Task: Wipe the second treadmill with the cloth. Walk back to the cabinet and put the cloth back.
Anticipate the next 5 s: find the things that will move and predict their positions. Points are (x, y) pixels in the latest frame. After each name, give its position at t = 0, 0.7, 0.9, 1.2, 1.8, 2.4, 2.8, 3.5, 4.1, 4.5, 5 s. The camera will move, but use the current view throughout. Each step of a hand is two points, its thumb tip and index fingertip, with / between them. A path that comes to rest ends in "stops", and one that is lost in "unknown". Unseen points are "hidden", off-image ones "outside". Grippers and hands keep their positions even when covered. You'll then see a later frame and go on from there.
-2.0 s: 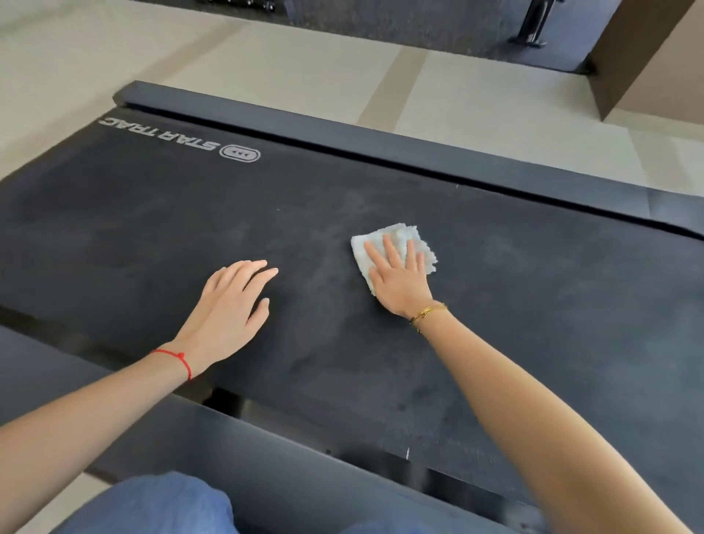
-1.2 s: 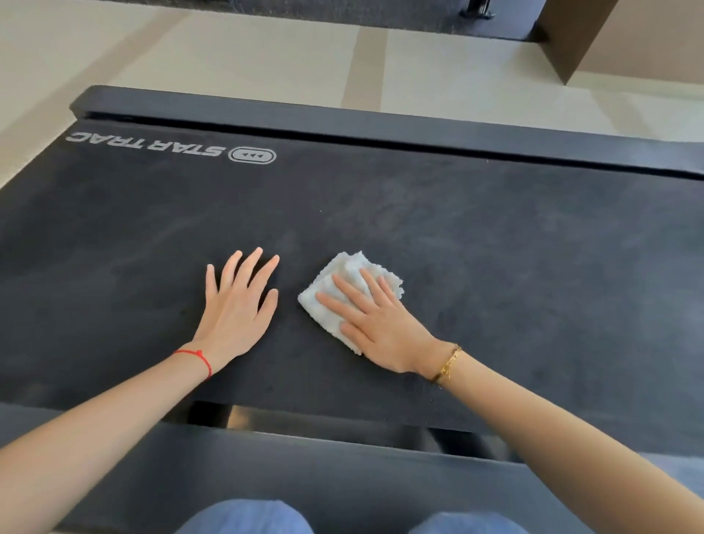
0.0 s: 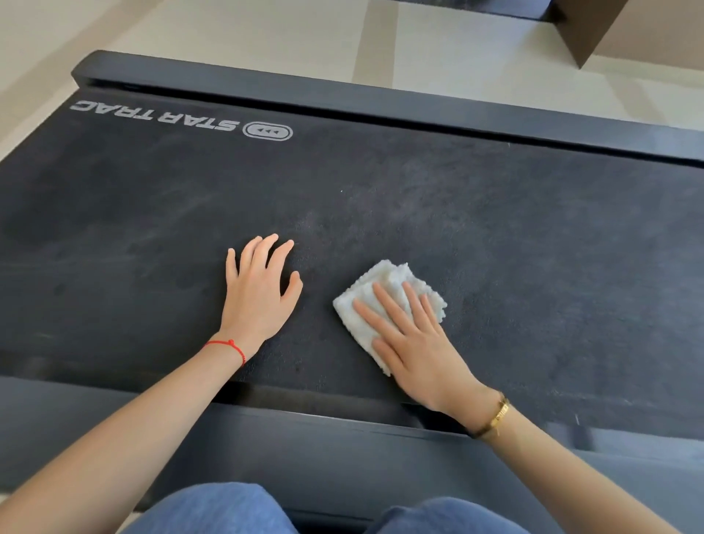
grey and white checked cloth: (388, 312) (322, 275) (363, 202) (292, 191) (194, 271) (205, 275) (182, 274) outside hidden hidden hidden
left hand: (291, 274)/(285, 246) (201, 283)/(208, 260) (154, 289)/(163, 262) (142, 276)/(138, 240) (107, 255)/(106, 222) (103, 257)/(102, 225) (87, 271)/(93, 241) outside unknown
right hand: (378, 336)/(360, 301) (322, 296)/(297, 271) (352, 217)/(341, 193) (275, 207)/(269, 184) (182, 298)/(169, 261) (202, 276)/(230, 226) (186, 270)/(191, 247) outside unknown

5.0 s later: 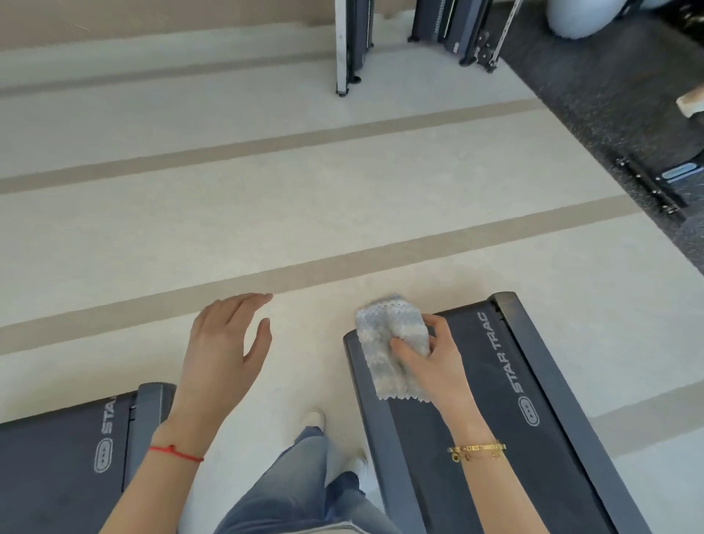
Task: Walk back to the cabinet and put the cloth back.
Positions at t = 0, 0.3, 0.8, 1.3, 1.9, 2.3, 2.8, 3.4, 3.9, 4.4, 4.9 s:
grey and white checked cloth: (394, 348) (317, 324) (101, 261) outside outside outside outside outside outside outside outside
left hand: (262, 322)/(267, 300) (184, 333)/(188, 311) outside outside outside outside outside outside outside outside outside
right hand: (393, 339)/(412, 317) (312, 316)/(327, 291) (89, 255)/(106, 234) outside outside outside outside outside outside outside outside

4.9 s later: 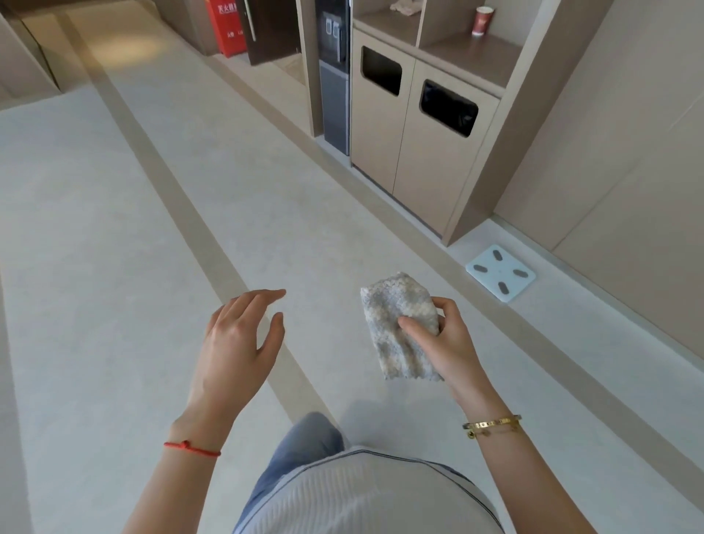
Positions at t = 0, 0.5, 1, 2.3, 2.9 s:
grey and white checked cloth: (401, 327) (369, 172) (401, 107) (478, 58) (476, 63)
left hand: (275, 317)/(281, 298) (298, 144)/(302, 137) (348, 77)/(354, 71) (452, 51)/(457, 49) (446, 60)/(452, 56)
right hand: (400, 318)/(418, 303) (368, 162)/(383, 158) (402, 99)/(416, 100) (480, 50)/(491, 61) (480, 61)/(493, 65)

